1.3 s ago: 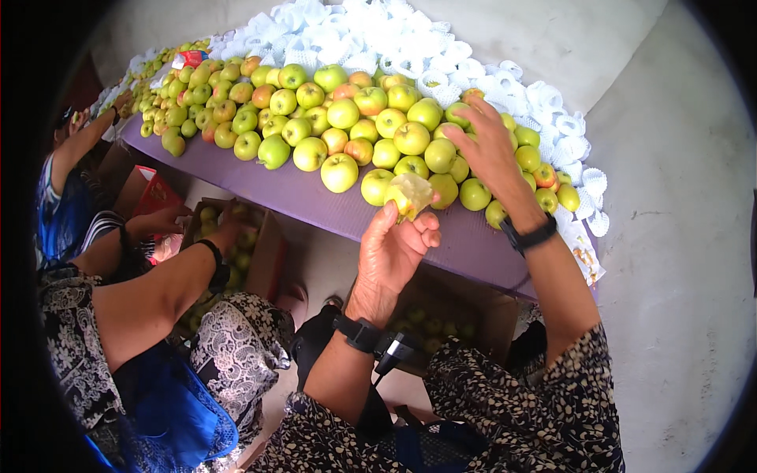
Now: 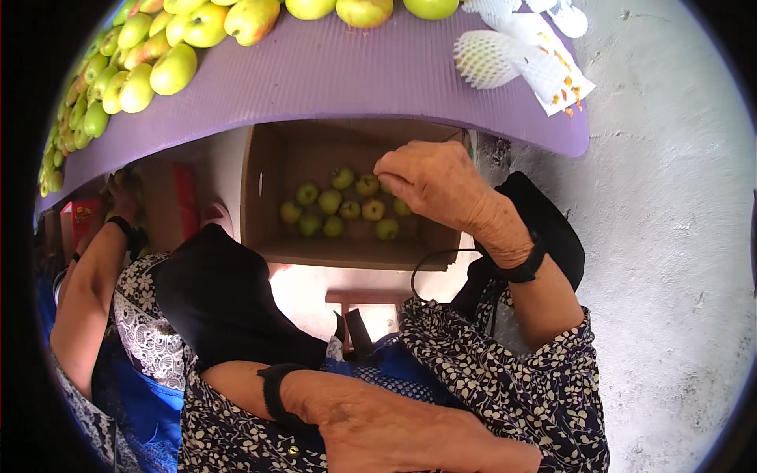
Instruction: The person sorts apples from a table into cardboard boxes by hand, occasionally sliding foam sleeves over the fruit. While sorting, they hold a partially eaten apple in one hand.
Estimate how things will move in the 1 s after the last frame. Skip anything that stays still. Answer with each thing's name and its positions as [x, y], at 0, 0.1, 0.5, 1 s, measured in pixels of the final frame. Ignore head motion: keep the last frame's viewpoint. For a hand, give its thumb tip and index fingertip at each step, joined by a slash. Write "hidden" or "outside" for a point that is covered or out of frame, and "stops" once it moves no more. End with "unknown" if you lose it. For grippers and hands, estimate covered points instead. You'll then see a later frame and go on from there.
right hand: [392, 181]/[394, 175] [399, 179]/[397, 172] [396, 194]/[400, 190] [400, 203]/[396, 196]

